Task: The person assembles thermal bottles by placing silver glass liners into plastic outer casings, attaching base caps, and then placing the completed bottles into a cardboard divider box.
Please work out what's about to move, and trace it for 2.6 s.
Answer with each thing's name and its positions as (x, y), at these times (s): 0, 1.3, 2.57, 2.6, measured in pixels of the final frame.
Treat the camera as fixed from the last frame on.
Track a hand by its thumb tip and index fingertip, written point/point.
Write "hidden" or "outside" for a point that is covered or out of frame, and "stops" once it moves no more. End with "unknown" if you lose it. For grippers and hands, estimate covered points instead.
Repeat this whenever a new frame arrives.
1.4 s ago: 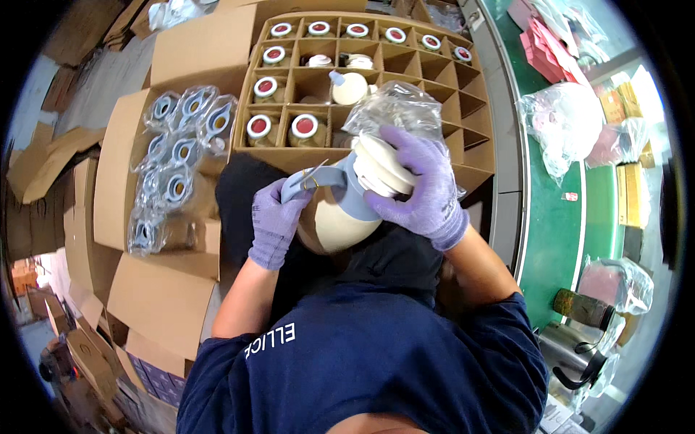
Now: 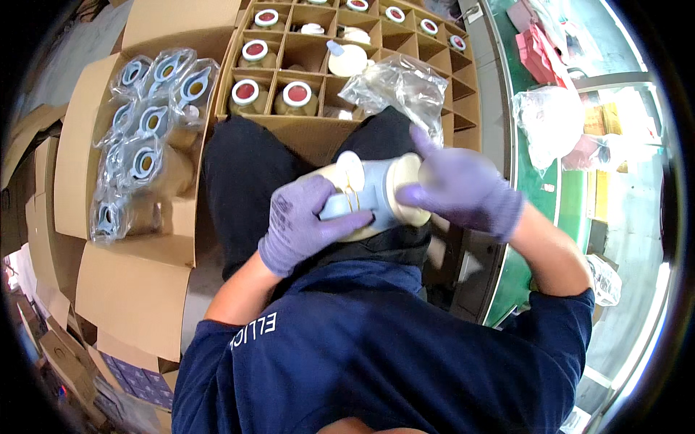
cream screw lid with blue lever: (410, 189) (410, 208) (405, 192) (404, 193)
right hand: (400, 203)/(409, 148) (423, 231)/(387, 191) (439, 199)/(421, 162) (439, 203)/(415, 173)

